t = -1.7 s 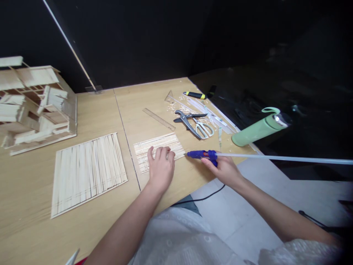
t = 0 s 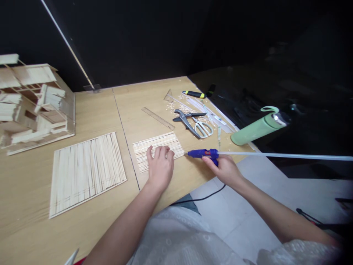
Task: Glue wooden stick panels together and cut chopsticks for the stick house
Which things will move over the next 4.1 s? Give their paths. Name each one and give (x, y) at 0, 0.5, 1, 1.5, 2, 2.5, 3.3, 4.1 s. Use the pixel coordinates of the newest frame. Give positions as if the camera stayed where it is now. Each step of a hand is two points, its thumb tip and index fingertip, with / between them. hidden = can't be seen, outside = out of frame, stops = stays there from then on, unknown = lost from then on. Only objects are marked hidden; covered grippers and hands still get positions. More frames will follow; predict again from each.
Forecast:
blue hot glue gun: (205, 154) (202, 145) (198, 140) (200, 144) (199, 142) (192, 131) (194, 136) (195, 138)
right hand: (204, 157)/(200, 156) (201, 149)/(198, 149) (195, 145)/(194, 143) (198, 149)/(196, 147) (198, 146)/(195, 147) (189, 134)/(188, 135) (191, 139)/(190, 138) (193, 141)/(192, 140)

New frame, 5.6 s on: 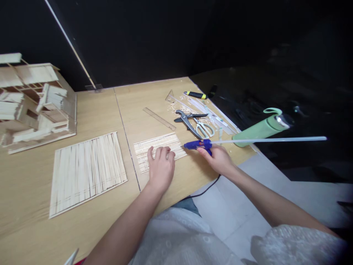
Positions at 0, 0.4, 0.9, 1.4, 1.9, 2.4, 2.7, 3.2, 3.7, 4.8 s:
blue hot glue gun: (200, 144) (201, 146) (199, 145) (195, 145) (198, 149) (198, 150) (199, 151) (200, 154) (201, 155) (190, 137)
right hand: (199, 148)/(194, 146) (199, 150)/(196, 148) (198, 149)/(195, 149) (193, 150)/(192, 149) (197, 153)/(195, 153) (196, 155)/(194, 154) (197, 155)/(194, 154) (198, 159)/(194, 156) (199, 159)/(196, 158) (190, 141)/(190, 149)

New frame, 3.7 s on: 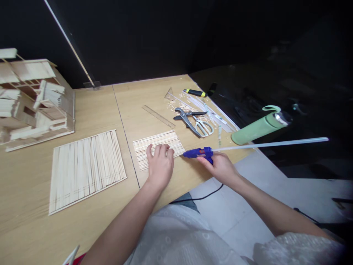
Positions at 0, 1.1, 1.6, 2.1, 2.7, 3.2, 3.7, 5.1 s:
blue hot glue gun: (200, 152) (189, 135) (196, 154) (196, 159) (195, 161) (194, 163) (193, 163) (177, 136)
left hand: (171, 155)/(173, 154) (169, 158)/(170, 156) (171, 159)/(170, 159) (171, 159)/(171, 158) (171, 159)/(171, 158) (171, 158)/(171, 159) (171, 159)/(171, 159) (116, 199)/(116, 202)
right hand: (198, 157)/(195, 156) (189, 139)/(190, 146) (195, 158)/(196, 167) (196, 165)/(190, 160) (195, 167)/(191, 163) (195, 168)/(191, 163) (193, 169)/(189, 163) (177, 140)/(180, 147)

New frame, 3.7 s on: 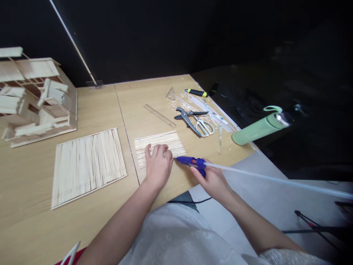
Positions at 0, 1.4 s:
blue hot glue gun: (192, 162) (178, 134)
left hand: (171, 157)/(171, 158) (116, 195)/(116, 199)
right hand: (192, 168)/(189, 162) (178, 138)/(180, 146)

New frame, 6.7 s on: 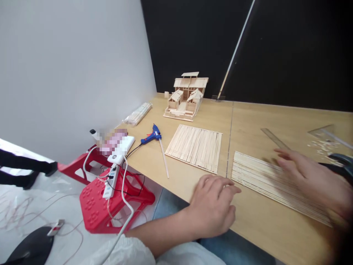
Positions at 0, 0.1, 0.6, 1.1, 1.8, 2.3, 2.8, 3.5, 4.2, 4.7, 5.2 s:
narrow wooden stick panel: (273, 184) (273, 184) (273, 184) (273, 184) (274, 192) (274, 193) (272, 193) (272, 194) (272, 194) (272, 200) (273, 202)
left hand: (233, 207)/(239, 190) (236, 206)/(244, 192) (241, 202)/(255, 201) (240, 201)/(254, 204) (234, 196)/(243, 183) (233, 198)/(242, 184) (234, 199)/(244, 187) (233, 199)/(243, 187) (235, 199)/(241, 187) (238, 198)/(241, 187) (248, 203)/(255, 191)
right hand: (276, 157)/(274, 154) (272, 153)/(267, 148) (290, 152)/(277, 150) (281, 152)/(266, 154) (272, 159)/(262, 154) (259, 177)/(250, 177) (254, 179)/(249, 179) (256, 180)/(251, 180) (292, 169)/(280, 167) (289, 173)/(284, 181) (289, 178)/(287, 184)

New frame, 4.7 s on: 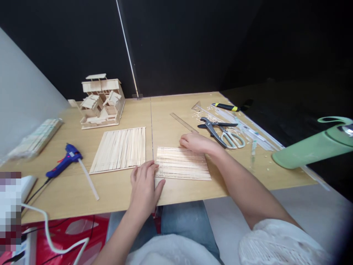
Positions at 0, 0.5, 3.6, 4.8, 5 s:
narrow wooden stick panel: (182, 163) (183, 164) (182, 121) (134, 123) (135, 123)
large square wooden stick panel: (120, 149) (120, 149) hidden (138, 151) (138, 151)
right hand: (182, 141)/(183, 147) (183, 144)/(186, 148) (186, 114)/(191, 117) (135, 116)/(135, 120) (136, 116)/(136, 119)

